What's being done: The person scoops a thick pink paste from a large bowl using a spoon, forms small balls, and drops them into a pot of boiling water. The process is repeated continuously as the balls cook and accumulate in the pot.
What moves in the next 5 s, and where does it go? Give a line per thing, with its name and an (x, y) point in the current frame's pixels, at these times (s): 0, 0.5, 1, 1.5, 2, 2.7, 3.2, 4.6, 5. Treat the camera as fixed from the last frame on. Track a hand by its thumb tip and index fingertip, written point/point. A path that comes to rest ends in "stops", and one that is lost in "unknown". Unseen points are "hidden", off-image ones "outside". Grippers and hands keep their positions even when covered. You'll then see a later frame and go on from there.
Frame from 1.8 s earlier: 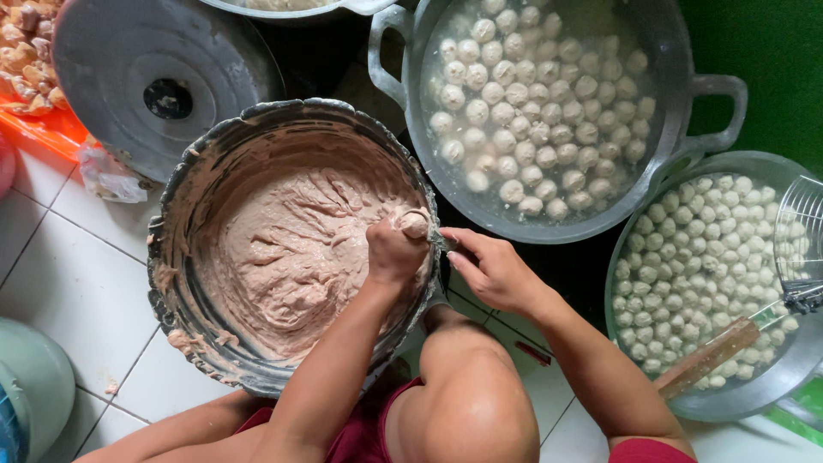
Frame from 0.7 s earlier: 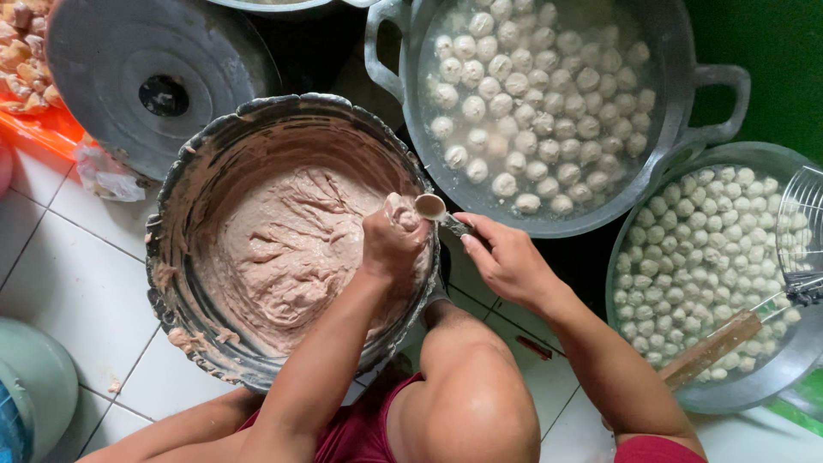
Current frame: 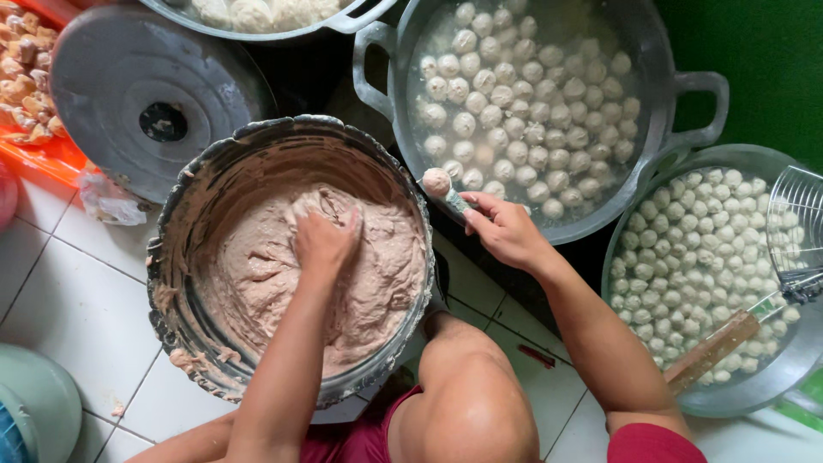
small metal spoon: (451, 197) (461, 168) (424, 228) (467, 187) (421, 242) (424, 235) (465, 183) (430, 224) (426, 229)
left hand: (356, 208)/(309, 208) (396, 224)/(392, 236) (415, 219)/(407, 220) (406, 225)/(392, 226) (418, 231)/(404, 230) (415, 230)/(399, 230) (408, 231)/(392, 210) (413, 223)/(399, 227) (400, 232)/(372, 236)
right hand: (468, 215)/(459, 200) (475, 187)/(477, 170) (445, 248)/(439, 228) (481, 210)/(480, 190) (439, 258)/(426, 238) (443, 254)/(431, 228) (478, 208)/(475, 184) (451, 243)/(441, 218) (443, 245)/(429, 227)

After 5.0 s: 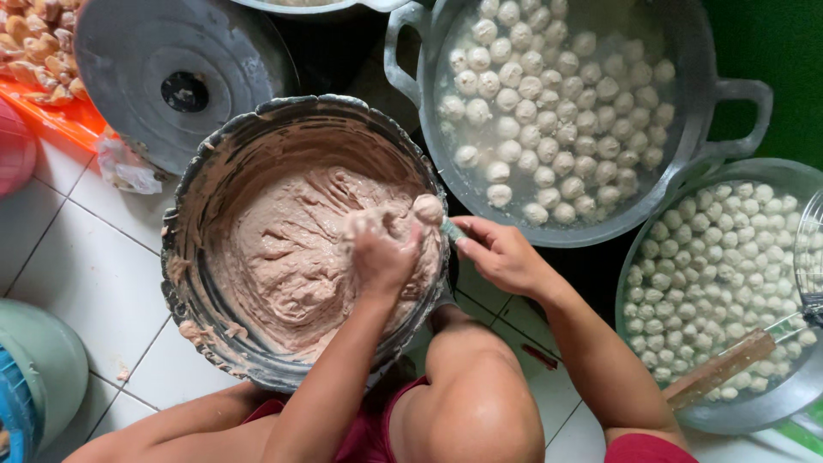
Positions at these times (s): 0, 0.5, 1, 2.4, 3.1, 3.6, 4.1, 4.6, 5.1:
small metal spoon: (446, 225) (491, 160) (454, 216) (459, 209) (440, 239) (483, 177) (444, 238) (517, 183) (458, 224)
left hand: (418, 225)/(389, 228) (385, 234)/(366, 227) (436, 213)/(418, 211) (426, 216)/(403, 220) (432, 223)/(424, 224) (427, 224)/(413, 222) (435, 223)/(429, 222) (420, 199)/(389, 180) (440, 219)/(424, 215)
right hand: (462, 242)/(449, 223) (506, 185)/(509, 165) (474, 236)/(468, 219) (474, 232)/(461, 207) (458, 256)/(443, 236) (497, 200)/(496, 175) (461, 255)/(445, 235) (526, 206)/(529, 182) (477, 242)/(470, 223)

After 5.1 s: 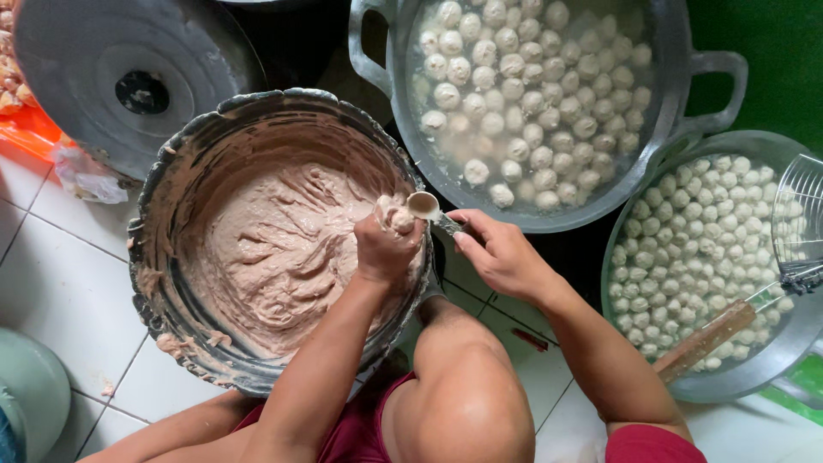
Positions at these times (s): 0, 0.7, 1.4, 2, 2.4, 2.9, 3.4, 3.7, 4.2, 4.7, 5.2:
small metal spoon: (438, 217) (484, 177) (447, 216) (503, 166) (511, 173) (436, 209) (446, 205) (470, 178) (424, 228) (473, 164) (420, 230)
left hand: (420, 213)/(403, 210) (412, 215)/(397, 218) (411, 243)/(368, 235) (345, 303)/(331, 308) (407, 258)/(390, 261) (420, 211)/(403, 208) (408, 209)/(380, 208) (409, 206)/(396, 205) (408, 208)/(396, 210) (405, 207)/(397, 211) (413, 216)/(404, 216)
right hand: (459, 235)/(451, 215) (493, 200)/(494, 178) (459, 233)/(449, 211) (506, 193)/(513, 164) (517, 193)/(523, 170) (454, 234)/(447, 204) (459, 225)/(451, 195) (479, 204)/(476, 176) (442, 245)/(425, 227) (484, 186)/(485, 167) (438, 244)/(428, 225)

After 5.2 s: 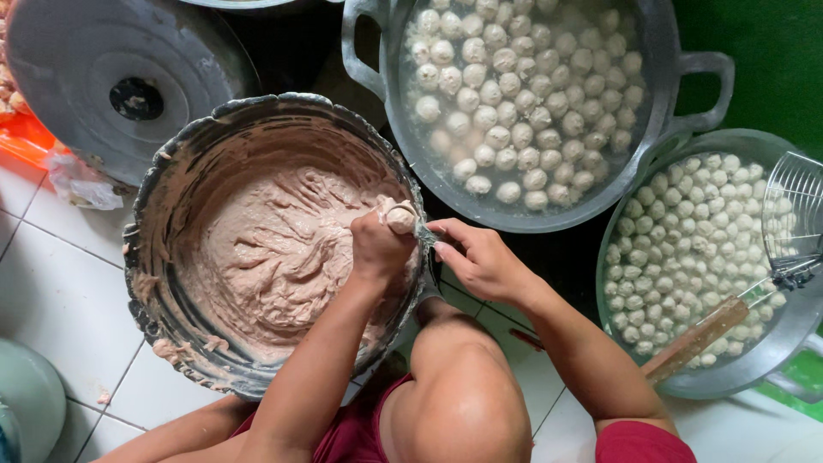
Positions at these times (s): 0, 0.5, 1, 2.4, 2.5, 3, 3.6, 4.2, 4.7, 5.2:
small metal spoon: (420, 231) (477, 184) (427, 235) (441, 215) (430, 220) (447, 209) (416, 231) (470, 166) (435, 216) (457, 194)
left hand: (413, 218)/(404, 217) (409, 211)/(396, 216) (416, 224)/(405, 218) (406, 215)/(391, 219) (408, 218)/(391, 215) (400, 222)/(374, 226) (410, 221)/(403, 219) (398, 249)/(381, 241) (417, 217)/(401, 210) (402, 216)/(379, 220)
right hand: (439, 246)/(429, 227) (489, 210)/(485, 184) (442, 250)/(427, 231) (463, 234)/(458, 213) (451, 240)/(443, 214) (458, 228)/(451, 205) (435, 253)/(423, 227) (486, 187)/(487, 165) (457, 235)/(454, 216) (473, 213)/(471, 194)

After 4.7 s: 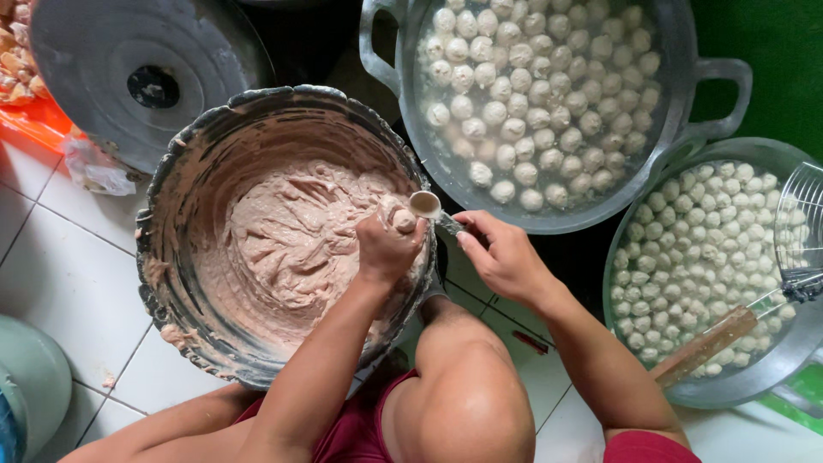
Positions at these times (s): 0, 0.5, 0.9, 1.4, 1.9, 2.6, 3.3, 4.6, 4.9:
small metal spoon: (440, 217) (463, 196) (436, 221) (464, 194) (431, 222) (478, 171) (437, 201) (450, 178) (442, 194)
left hand: (422, 218)/(407, 211) (407, 217)/(384, 221) (418, 216)/(402, 210) (410, 213)/(386, 211) (418, 216)/(404, 213) (410, 213)/(394, 210) (406, 216)/(390, 199) (411, 216)/(389, 216) (409, 209)/(395, 214)
right hand: (462, 236)/(459, 218) (479, 215)/(476, 196) (457, 240)/(451, 216) (475, 217)/(473, 193) (449, 244)/(442, 216) (483, 194)/(483, 167) (450, 220)/(442, 201) (465, 198)/(462, 173) (459, 215)/(455, 189)

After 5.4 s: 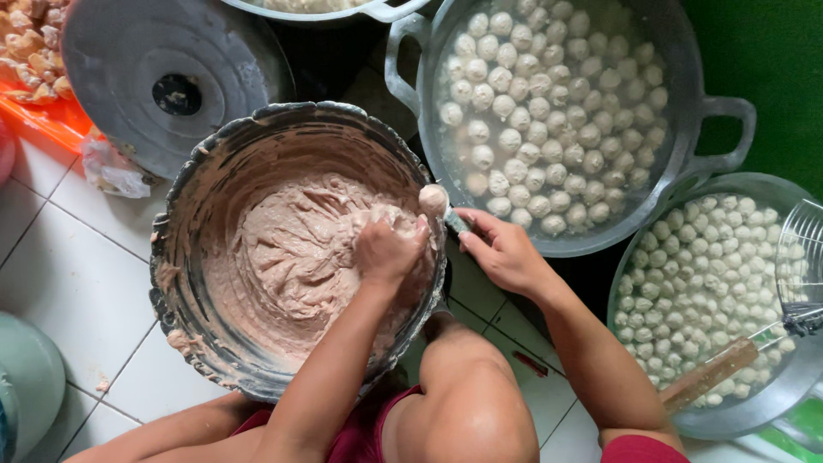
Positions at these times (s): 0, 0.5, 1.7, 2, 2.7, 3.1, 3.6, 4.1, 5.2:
small metal spoon: (450, 216) (450, 216) (512, 161) (441, 224) (477, 187) (434, 234) (479, 185) (435, 234) (439, 224)
left hand: (421, 220)/(397, 221) (422, 219)/(413, 227) (430, 215)/(411, 219) (428, 221)/(415, 217) (421, 213)/(408, 217) (426, 219)/(416, 219) (422, 213)/(407, 221) (421, 221)/(413, 221) (428, 227)/(400, 232)
right hand: (464, 235)/(453, 210) (469, 234)/(461, 209) (515, 191)/(522, 168) (461, 249)/(450, 221) (488, 212)/(487, 187) (451, 255)/(435, 236) (487, 208)/(483, 183) (452, 254)/(435, 235) (456, 244)/(439, 225)

